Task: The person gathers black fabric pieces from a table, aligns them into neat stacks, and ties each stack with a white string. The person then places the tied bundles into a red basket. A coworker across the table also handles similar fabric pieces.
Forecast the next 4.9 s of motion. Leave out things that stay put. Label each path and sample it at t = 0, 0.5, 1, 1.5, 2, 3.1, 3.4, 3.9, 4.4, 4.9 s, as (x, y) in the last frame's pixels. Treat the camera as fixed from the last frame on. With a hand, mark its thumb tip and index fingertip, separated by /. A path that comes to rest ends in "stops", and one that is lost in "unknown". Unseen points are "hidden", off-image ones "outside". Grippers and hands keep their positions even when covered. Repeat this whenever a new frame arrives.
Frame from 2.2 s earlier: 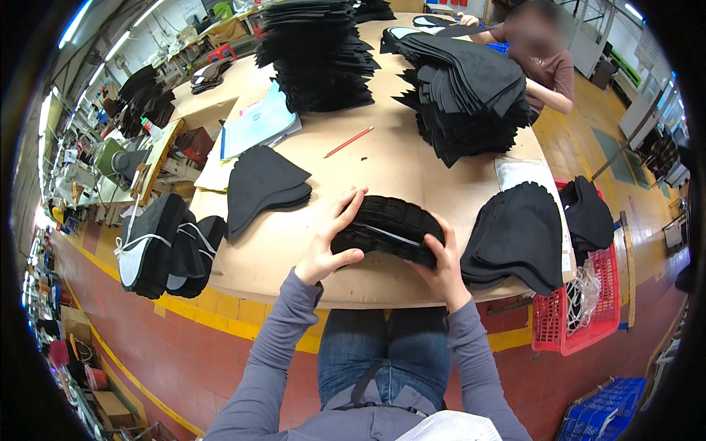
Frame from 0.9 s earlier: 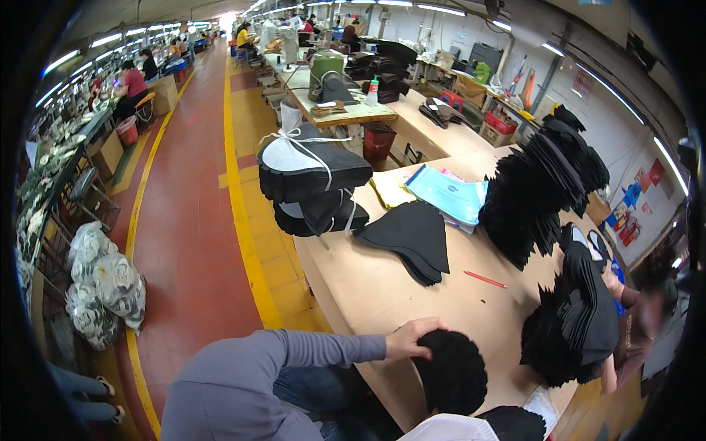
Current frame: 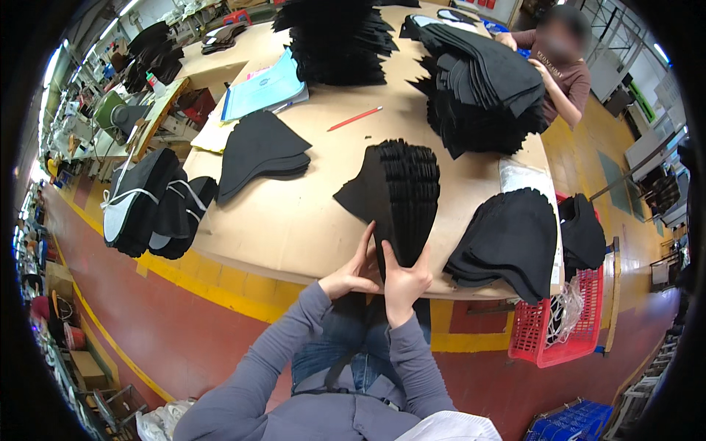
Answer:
stack of black fabric pieces: (397, 201) (361, 214) (391, 217) (378, 215) (387, 216) (390, 215) (390, 214) (388, 213) (385, 214) (384, 210)
left hand: (382, 288)/(371, 225) (385, 289)/(385, 246) (385, 286)/(365, 227) (367, 278)/(369, 247) (374, 281)/(371, 246) stops
right hand: (385, 246)/(416, 236) (358, 276)/(389, 238) (395, 249)/(421, 220) (394, 244)/(402, 225) (401, 243)/(418, 225) (429, 224)/(430, 229) (434, 229)/(437, 208) (425, 220)/(432, 225) (424, 230)/(410, 216) (397, 217)/(413, 230)

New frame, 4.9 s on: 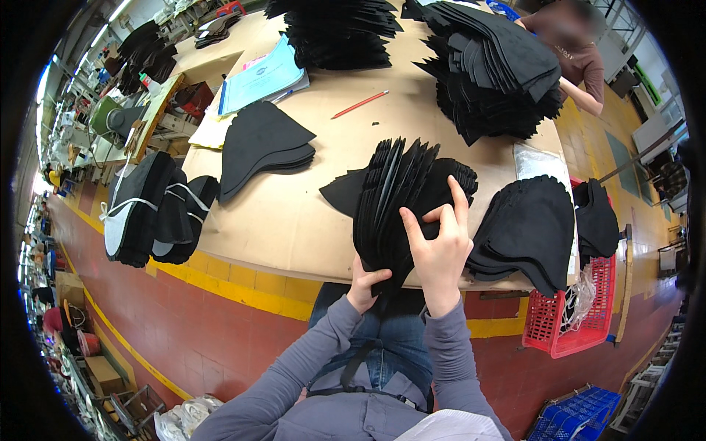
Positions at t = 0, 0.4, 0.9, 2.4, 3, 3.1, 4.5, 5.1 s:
stack of black fabric pieces: (399, 201) (400, 201) (399, 202) (394, 194) (397, 190) (400, 193) (399, 177) (400, 151)
left hand: (390, 275)/(383, 236) (392, 273)/(381, 235) (391, 273)/(382, 235) (384, 271)/(381, 233) (395, 266)/(379, 233) (397, 273)/(376, 233) (414, 214)/(436, 189) (247, 147)/(225, 153)
right hand: (415, 210)/(432, 224) (422, 211)/(427, 212) (422, 216)/(425, 221) (389, 210)/(410, 212) (383, 232)/(406, 209) (393, 234)/(429, 220) (569, 246)/(589, 239) (442, 268)/(440, 264)

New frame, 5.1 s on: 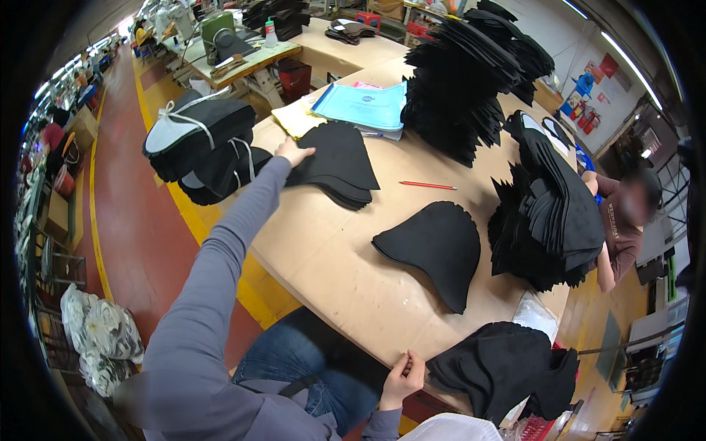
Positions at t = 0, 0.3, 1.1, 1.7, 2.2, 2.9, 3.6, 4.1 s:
stack of black fabric pieces: (334, 162) (353, 169) (372, 301) (378, 321) (363, 283) (374, 316) stops
left hand: (321, 153)/(300, 144) (327, 166)/(321, 157) (343, 299)/(350, 275) (351, 292)/(361, 279) (330, 282)/(330, 275) (364, 196)/(358, 176) (366, 202)/(362, 182) (366, 202)/(361, 182)
right hand: (409, 357)/(411, 353) (409, 356)/(409, 354) (407, 313)/(424, 303) (417, 329)/(422, 327) (395, 309)/(403, 312) (495, 139)/(520, 105) (511, 93)/(508, 65) (464, 79)/(474, 64)

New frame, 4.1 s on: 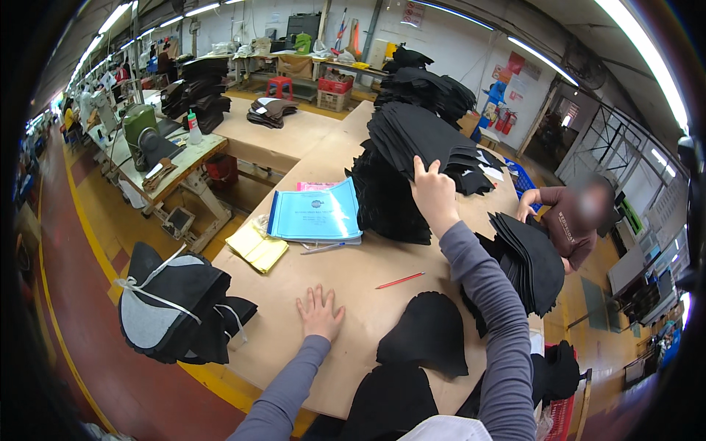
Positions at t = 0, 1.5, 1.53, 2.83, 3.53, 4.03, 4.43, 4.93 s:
stack of black fabric pieces with gray patches: (419, 137) (423, 150) (425, 148) (403, 353) (399, 398) (404, 395) (426, 394) (420, 381)
left hand: (341, 308)/(330, 290) (345, 311)/(333, 292) (345, 311)/(333, 292) (338, 359)/(350, 347) (377, 410)/(384, 376) (361, 418)/(370, 394) (383, 430)/(397, 418) (404, 429)/(404, 402)
right hand: (415, 177)/(421, 156) (439, 181)/(428, 185) (440, 181)/(428, 184) (371, 413)/(379, 401) (417, 412)/(433, 390) (435, 401)/(444, 385) (453, 392)/(466, 369) (417, 424)/(444, 388)

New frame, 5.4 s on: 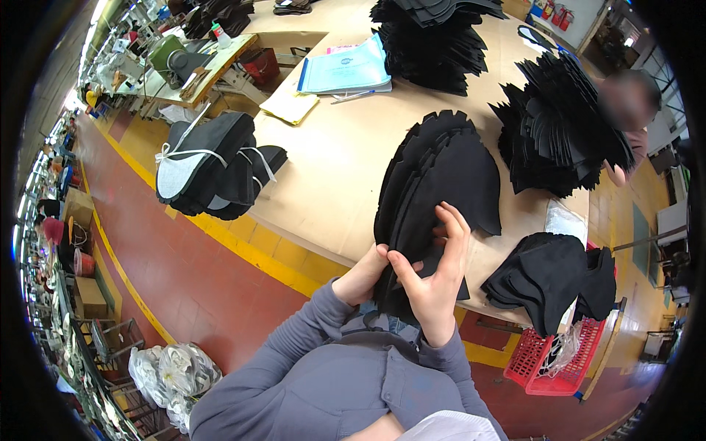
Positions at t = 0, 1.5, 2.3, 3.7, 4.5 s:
stack of black fabric pieces with gray patches: (421, 198) (417, 202) (425, 211) (524, 264) (575, 300)
left hand: (379, 241)/(414, 232) (390, 255)/(408, 241) (412, 286)/(413, 244) (333, 233)/(343, 234) (423, 292)/(430, 216)
right hand: (392, 253)/(440, 209) (401, 255)/(412, 241) (430, 244)/(441, 235) (515, 296)/(555, 262) (582, 326)/(598, 317)

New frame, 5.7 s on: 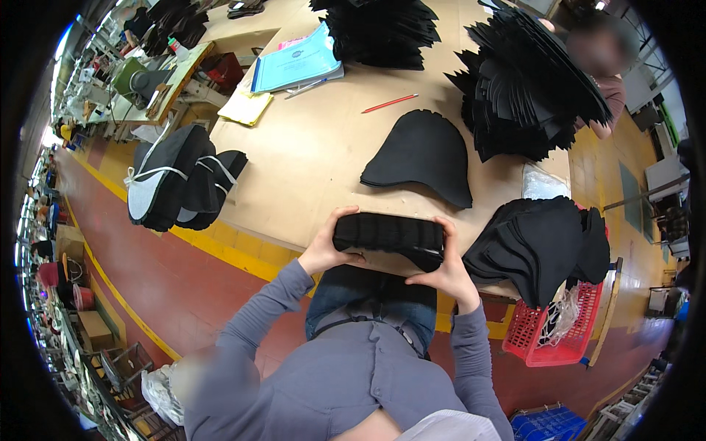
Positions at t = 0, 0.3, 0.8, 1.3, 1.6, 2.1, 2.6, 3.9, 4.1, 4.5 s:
stack of black fabric pieces: (388, 237) (387, 249) (380, 237) (382, 223) (378, 244) (381, 243) (381, 241) (399, 252) (402, 249) (385, 234)
left hand: (364, 266)/(359, 212) (361, 258)/(359, 211) (352, 249)/(348, 198) (354, 212)/(347, 201) (356, 219)/(344, 235) (359, 222)/(345, 241) (357, 221)/(341, 241) (375, 249)/(374, 227) (352, 282)/(379, 236) (371, 297)/(381, 254)
right hand: (409, 279)/(441, 216) (409, 261)/(451, 210) (397, 249)/(427, 220) (416, 231)/(430, 215) (411, 222)/(438, 189) (353, 319)/(352, 279) (408, 152)/(414, 127) (432, 248)/(440, 234) (440, 243)/(450, 216) (420, 218)/(413, 200)

